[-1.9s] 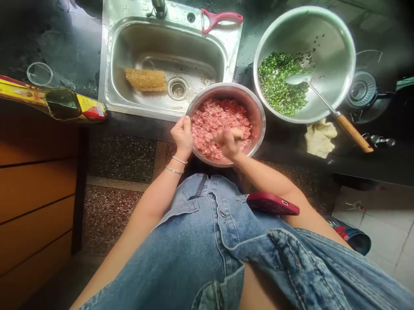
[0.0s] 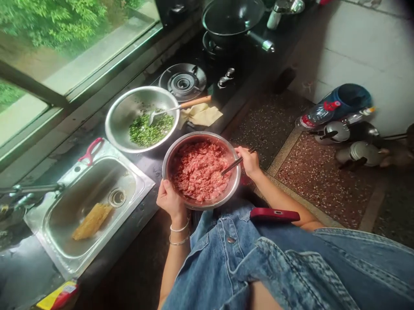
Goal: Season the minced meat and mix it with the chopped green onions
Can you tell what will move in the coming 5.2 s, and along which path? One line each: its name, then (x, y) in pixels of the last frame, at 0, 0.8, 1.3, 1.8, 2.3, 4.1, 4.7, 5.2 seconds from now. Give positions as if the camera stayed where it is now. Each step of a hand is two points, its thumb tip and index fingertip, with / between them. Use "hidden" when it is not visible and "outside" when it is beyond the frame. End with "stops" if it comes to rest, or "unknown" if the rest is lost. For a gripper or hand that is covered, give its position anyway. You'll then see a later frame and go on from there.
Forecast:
steel bowl of minced meat: (201, 171) (298, 79) (296, 30) (289, 22) (282, 10) stops
pair of dark chopsticks: (235, 163) (338, 70) (320, 15) outside outside outside outside hidden
right hand: (238, 147)/(233, 153) (344, 59)/(335, 70) (318, 7)/(318, 19) outside/(294, 11) outside outside outside outside

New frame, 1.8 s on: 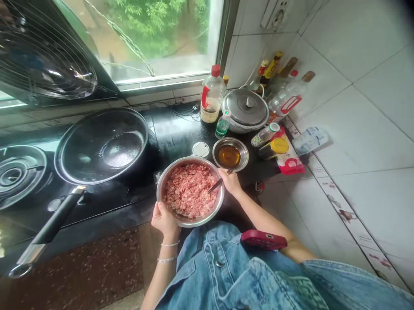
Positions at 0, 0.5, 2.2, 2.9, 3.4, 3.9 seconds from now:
steel bowl of minced meat: (190, 191) (186, 174) (191, 174) stops
pair of dark chopsticks: (219, 181) (212, 172) (214, 167) (214, 167) hidden hidden
slim dark sauce bottle with gold cap: (224, 88) (224, 88) (232, 55) (174, 171) (176, 190) (174, 192)
left hand: (162, 202)/(166, 202) (159, 185)/(163, 191) (184, 156)/(178, 149) (183, 199)/(168, 180) (181, 216)/(170, 197) (181, 215)/(172, 199)
right hand: (219, 169)/(217, 176) (214, 159)/(213, 169) (231, 60)/(229, 52) (187, 178)/(172, 156) (189, 172)/(181, 168) (181, 172)/(177, 171)

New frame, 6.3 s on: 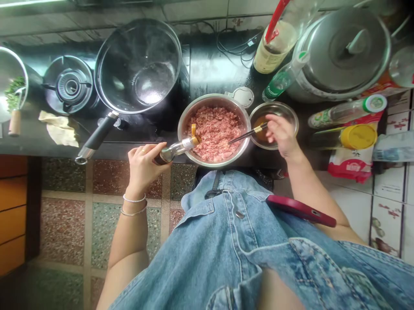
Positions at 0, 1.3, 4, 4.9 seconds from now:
slim dark sauce bottle with gold cap: (175, 150) (190, 140) hidden (236, 40)
left hand: (170, 161)/(166, 145) (180, 147)/(183, 134) unknown

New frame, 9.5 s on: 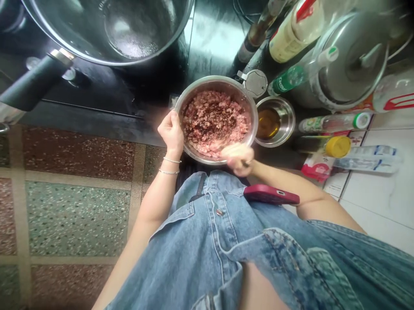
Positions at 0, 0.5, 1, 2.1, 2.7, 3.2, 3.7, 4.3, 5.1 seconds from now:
pair of dark chopsticks: (234, 155) (211, 125) (242, 107) (252, 151) (231, 120) (260, 126) (246, 118) (231, 108) (222, 149)
left hand: (174, 109)/(180, 120) (177, 107)/(183, 115) (177, 107)/(183, 112) (177, 107)/(183, 110) (177, 107)/(183, 109) (177, 107)/(184, 114) (178, 106)/(184, 114) (177, 106)/(183, 114) (181, 106)/(187, 112)
right hand: (217, 147)/(223, 154) (216, 127)/(211, 138) (237, 95)/(222, 115) (232, 146)/(226, 147) (224, 134)/(220, 135) (234, 130)/(231, 132) unknown

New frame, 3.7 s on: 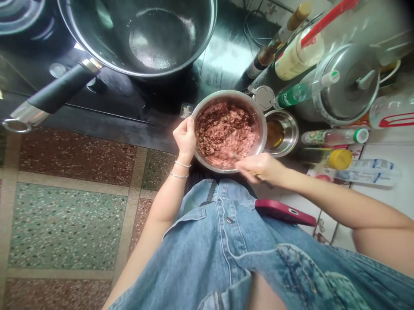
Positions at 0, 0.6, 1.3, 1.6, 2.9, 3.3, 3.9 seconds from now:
pair of dark chopsticks: (257, 130) (243, 120) (232, 158) hidden (243, 153) (241, 167) (237, 132)
left hand: (192, 116)/(196, 122) (191, 115)/(196, 123) (195, 116)/(199, 121) (194, 116)/(199, 123) (192, 114)/(195, 125) (192, 115)/(195, 125) (193, 113)/(190, 130)

